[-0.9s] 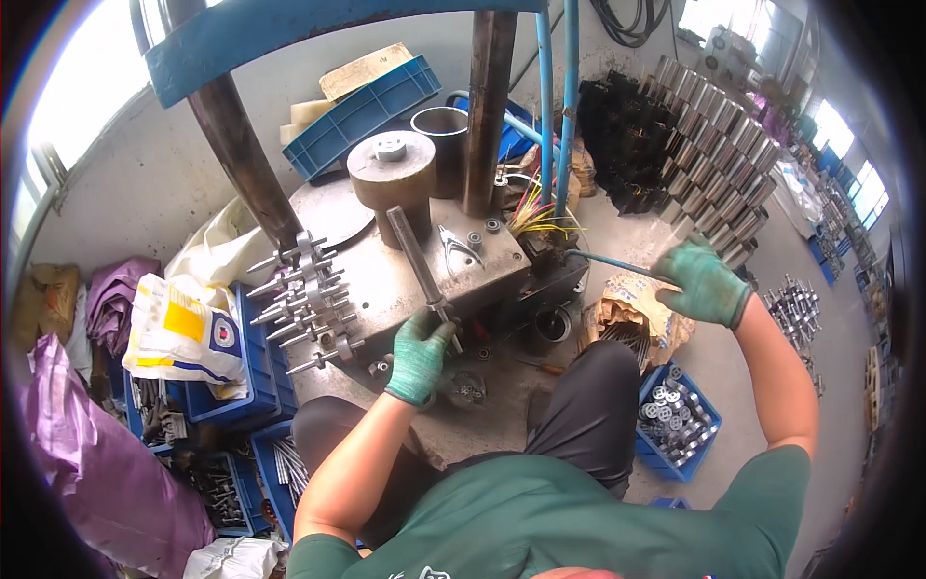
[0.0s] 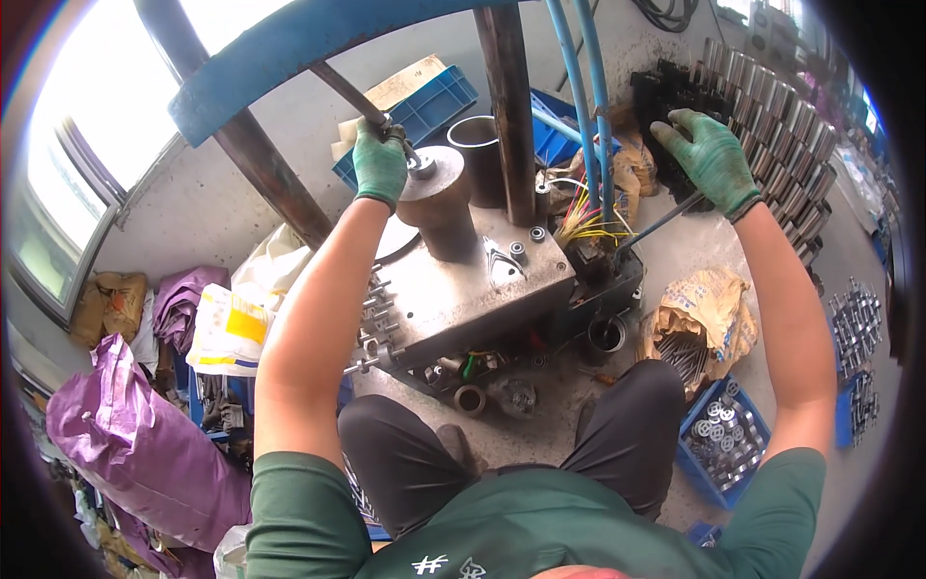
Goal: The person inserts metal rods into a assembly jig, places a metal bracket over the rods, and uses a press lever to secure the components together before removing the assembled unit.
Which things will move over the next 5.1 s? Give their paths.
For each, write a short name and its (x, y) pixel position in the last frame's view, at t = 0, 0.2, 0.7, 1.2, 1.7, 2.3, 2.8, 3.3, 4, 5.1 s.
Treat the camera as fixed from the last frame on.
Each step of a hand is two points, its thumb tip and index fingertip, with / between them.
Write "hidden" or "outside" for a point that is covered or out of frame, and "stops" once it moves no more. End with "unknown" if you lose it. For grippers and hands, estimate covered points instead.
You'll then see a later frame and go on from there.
blue press lever: (663, 221) (664, 224) (669, 269) (666, 300) (667, 300) (680, 239) (669, 283) (668, 291) (671, 294) (675, 226)
steel sleeve tube: (346, 90) (363, 77) (386, 75) (395, 70) (404, 83) (411, 83) (407, 86) (409, 91) (409, 99) (412, 102)
steel shaft rod: (401, 142) (408, 140) (412, 142) (420, 131) (427, 132) (435, 133) (431, 134) (431, 134) (430, 145) (434, 146)
left hand: (399, 128)/(389, 116) (408, 124)/(399, 112) (415, 129)/(404, 123) (422, 129)/(413, 125) (426, 129)/(421, 129) (429, 130)/(428, 132) (425, 134)/(426, 133) (429, 135)/(429, 133) (423, 127)/(426, 134) (423, 127)/(423, 125)
right hand: (656, 129)/(676, 117) (669, 141)/(679, 133) (708, 278)/(701, 251) (695, 365)/(698, 362) (697, 361)/(701, 360) (714, 167)/(715, 144) (717, 325)/(709, 308) (710, 350)/(704, 341) (711, 356)/(706, 348) (704, 138)/(706, 123)

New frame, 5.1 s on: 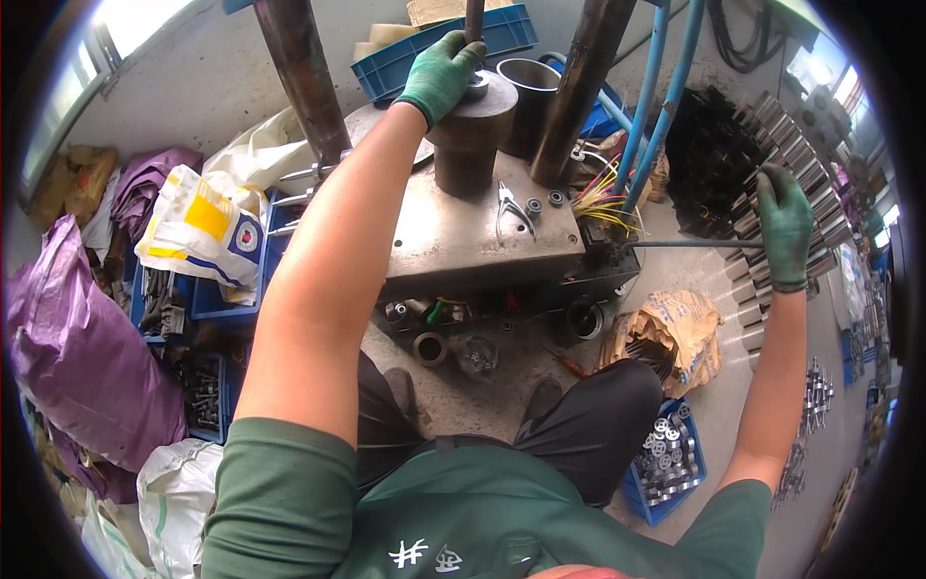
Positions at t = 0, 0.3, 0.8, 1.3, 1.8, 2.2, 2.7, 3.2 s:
blue press lever: (697, 243) (691, 224) (698, 232) (692, 275) (693, 279) (687, 283) (669, 284) (688, 292)
steel sleeve tube: (475, 19) (469, 12) (546, 157) (480, 228) (473, 225) stops
steel shaft rod: (473, 74) (464, 70) (481, 189) (492, 296) (484, 331) (370, 286) (346, 258) (364, 267)
small round metal rotor: (475, 88) (469, 85) (488, 214) (498, 306) (487, 370) (393, 295) (368, 258) (386, 264)
left hand: (481, 47)/(477, 46) (471, 49)/(475, 46) (518, 202)/(520, 194) (487, 259)/(503, 275) (490, 319)/(500, 330) (343, 272)/(358, 269) (292, 277)/(307, 272) (264, 386)/(265, 387)
right hand: (760, 179)/(764, 167) (739, 136)/(752, 128) (742, 146)/(748, 169) (742, 256)/(746, 256) (746, 271)/(749, 270) (740, 286)/(741, 280) (701, 298)/(709, 277) (557, 326)/(549, 316)

